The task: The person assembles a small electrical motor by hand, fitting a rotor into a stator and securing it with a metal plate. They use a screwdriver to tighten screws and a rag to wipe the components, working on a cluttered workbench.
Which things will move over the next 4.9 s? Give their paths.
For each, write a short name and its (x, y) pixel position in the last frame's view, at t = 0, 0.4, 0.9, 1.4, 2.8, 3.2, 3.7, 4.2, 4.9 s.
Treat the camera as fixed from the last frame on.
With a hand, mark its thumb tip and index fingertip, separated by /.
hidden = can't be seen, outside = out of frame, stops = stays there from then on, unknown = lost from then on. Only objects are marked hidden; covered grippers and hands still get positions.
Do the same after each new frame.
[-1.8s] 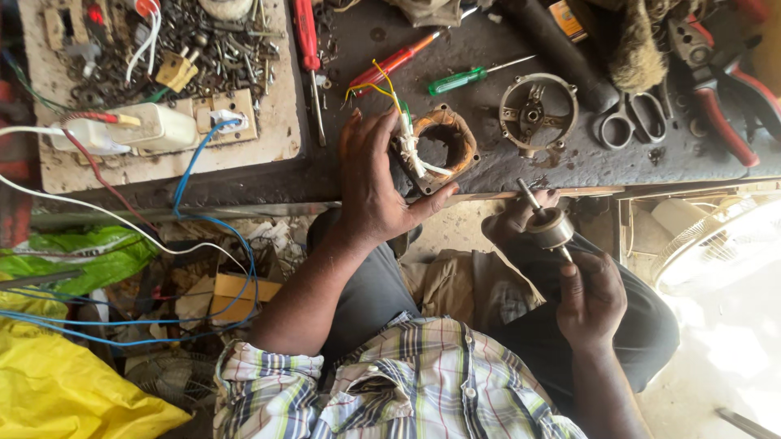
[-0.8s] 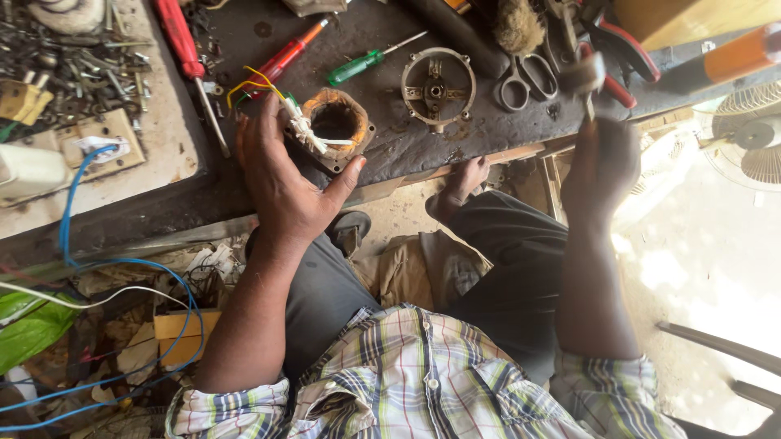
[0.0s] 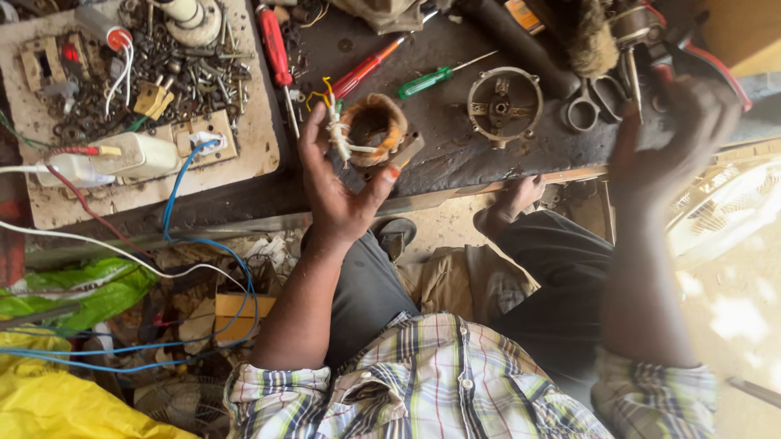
copper-wound motor stator with lead wires: (376, 132) (372, 136) (385, 133) (414, 144) (433, 150) (435, 150) (442, 153) (442, 156) (431, 141)
round metal motor end cover: (504, 105) (500, 101) (481, 148) (438, 166) (465, 174) (466, 172) (469, 175) (468, 175) (433, 150)
left hand: (390, 170)/(319, 107) (361, 172)/(335, 102) (357, 162)/(373, 112) (386, 168)/(412, 120) (415, 187)/(407, 123) (426, 185)/(408, 124) (431, 184)/(414, 125) (436, 189)/(415, 126) (460, 180)/(373, 111)
right hand: (620, 118)/(655, 89) (474, 144)/(549, 78) (466, 175)/(523, 125) (446, 204)/(446, 177) (435, 224)/(510, 143) (439, 222)/(508, 143) (442, 219)/(511, 145) (442, 219)/(507, 145) (446, 181)/(474, 120)

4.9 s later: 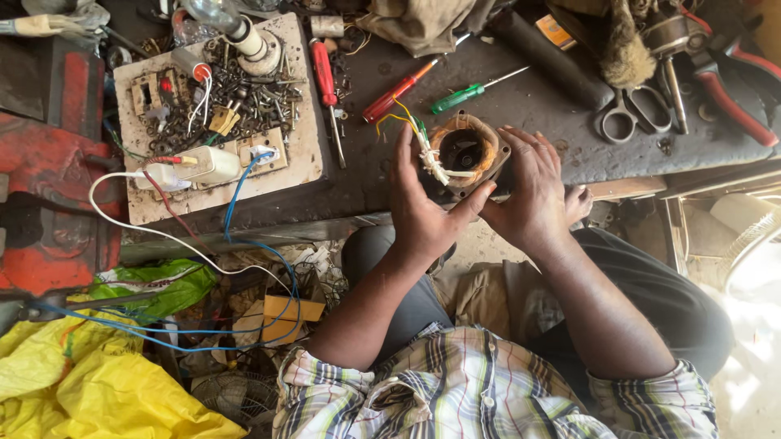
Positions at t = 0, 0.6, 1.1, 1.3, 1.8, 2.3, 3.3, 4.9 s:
left hand: (488, 188)/(407, 124) (493, 184)/(413, 123) (478, 196)/(406, 127) (440, 178)/(393, 127) (427, 151)/(393, 109) (427, 143)/(398, 107) (419, 140)/(394, 110) (411, 171)/(374, 130)
right hand: (477, 190)/(504, 132) (482, 190)/(503, 123) (465, 197)/(506, 119) (464, 203)/(515, 120) (687, 19)/outside outside outside (731, 108)/(728, 93)

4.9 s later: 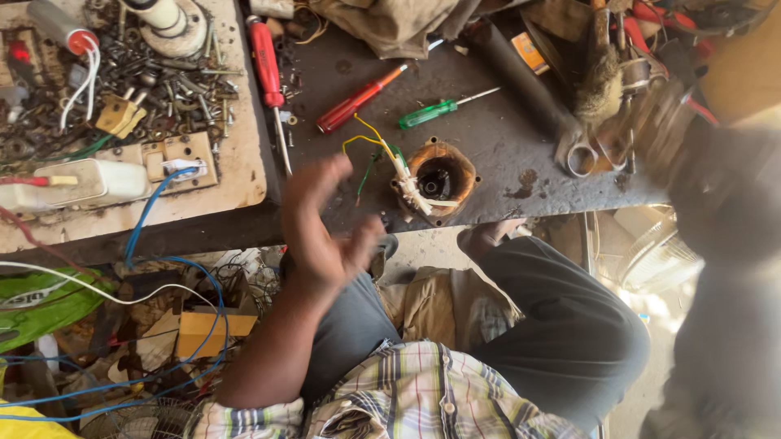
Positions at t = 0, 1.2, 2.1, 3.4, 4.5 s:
small dirty brown rag: (653, 128) (474, 321) (483, 288) (449, 328) (497, 287)
left hand: (380, 222)/(334, 169) (454, 339)/(496, 314) (481, 308)/(492, 281) (381, 304)/(477, 255) (429, 338)/(500, 260)
right hand: (732, 174)/(731, 157) (474, 306)/(476, 289) (516, 283)/(469, 261) (439, 350)/(442, 337) (489, 316)/(486, 308)

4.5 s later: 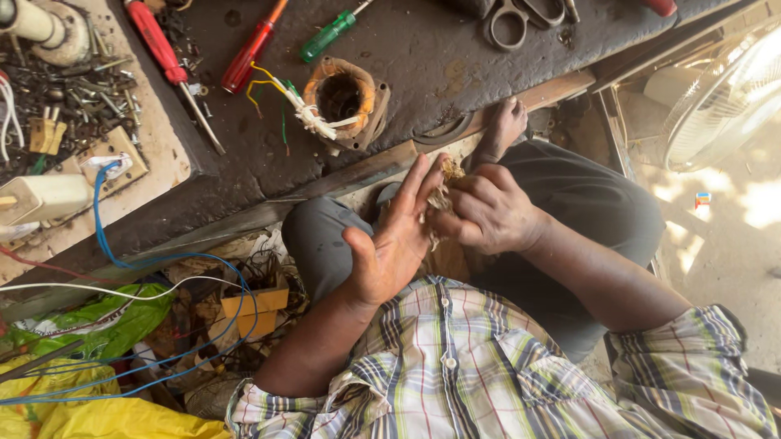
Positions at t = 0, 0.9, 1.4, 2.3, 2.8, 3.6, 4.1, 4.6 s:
small dirty brown rag: (444, 189) (444, 237) (485, 181) (404, 174) (417, 143) (446, 216) (346, 116) (240, 55)
left hand: (339, 235)/(426, 156) (332, 227)/(441, 148) (319, 214)/(420, 130) (303, 194)/(340, 156) (353, 175)/(386, 132) (435, 251)/(408, 218) (302, 136)/(293, 111) (346, 182)/(249, 97)
right hand: (447, 222)/(435, 212) (454, 239)/(446, 213) (497, 179)/(486, 176) (380, 193)/(383, 152) (352, 137)/(384, 90) (390, 238)/(413, 200) (447, 209)/(464, 153) (459, 206)/(463, 176)

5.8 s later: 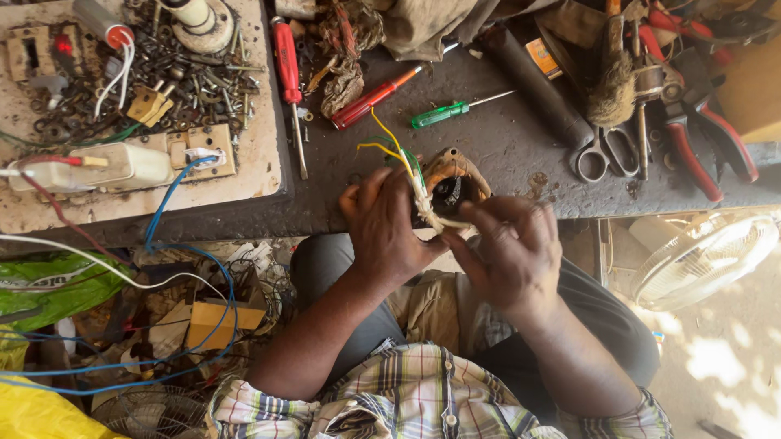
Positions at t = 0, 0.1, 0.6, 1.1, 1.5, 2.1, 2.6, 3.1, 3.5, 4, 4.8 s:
copper-wound motor stator with lead wires: (450, 191) (450, 191) (451, 194) (463, 191) (468, 186) (473, 179) (466, 176) (455, 188) (446, 179) (432, 172) (420, 170)
round metal motor end cover: (448, 195) (448, 195) (449, 200) (457, 197) (460, 186) (462, 180) (458, 186) (453, 193) (444, 183) (435, 174) (437, 153)
orange oil bottle with red nozzle: outside outside outside outside outside outside outside outside outside (709, 194) (659, 211)
left hand: (465, 234)/(409, 166) (459, 233)/(411, 165) (458, 232)/(413, 171) (464, 226)/(419, 166) (471, 217)/(429, 163) (472, 214)/(431, 156) (470, 215)/(428, 153) (465, 221)/(416, 161) (466, 219)/(408, 163) (457, 210)/(396, 174) (445, 211)/(390, 157)
right hand: (452, 233)/(467, 206) (447, 234)/(460, 212) (446, 243)/(460, 222) (550, 226)/(577, 209) (673, 230)/(708, 222) outside outside unknown

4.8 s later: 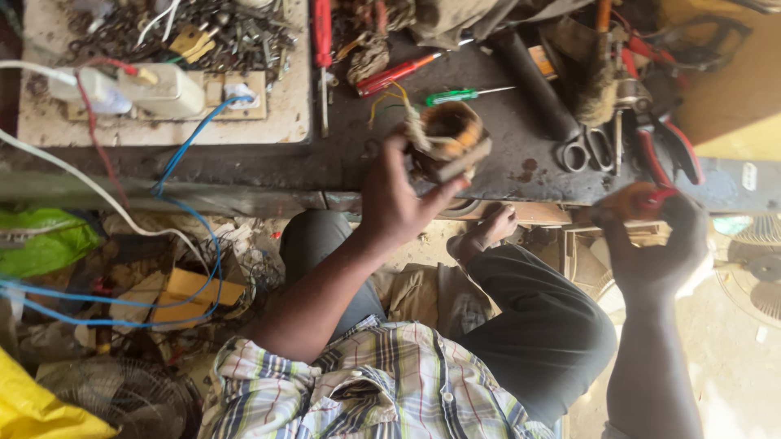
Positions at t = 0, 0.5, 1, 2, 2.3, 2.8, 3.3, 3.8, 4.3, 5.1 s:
copper-wound motor stator with lead wires: (448, 139) (454, 96) (449, 105) (442, 107) (442, 108) (441, 110) (436, 111) (433, 113) (423, 106) (428, 101)
round metal motor end cover: (461, 130) (469, 112) (462, 114) (452, 112) (454, 113) (450, 113) (444, 115) stops
orange oil bottle with red nozzle: (637, 204) (593, 153) (563, 139) (531, 127) (528, 127) (515, 126) (506, 120) (497, 123) (506, 137) (519, 165)
left hand: (461, 183)/(416, 130) (417, 120)/(458, 91) (410, 120)/(453, 96) (401, 125)/(448, 99) (402, 125)/(449, 99) (396, 127)/(450, 102) (389, 131)/(447, 104) (387, 132)/(444, 103) (389, 132)/(431, 96) (409, 140)/(410, 119)
right hand: (606, 216)/(650, 208) (576, 179)/(598, 126) (555, 163)/(566, 103) (530, 157)/(534, 101) (526, 152)/(533, 100) (508, 140)/(521, 99) (498, 132)/(511, 94) (491, 137)/(501, 99) (495, 148)/(511, 110) (522, 192)/(521, 157)

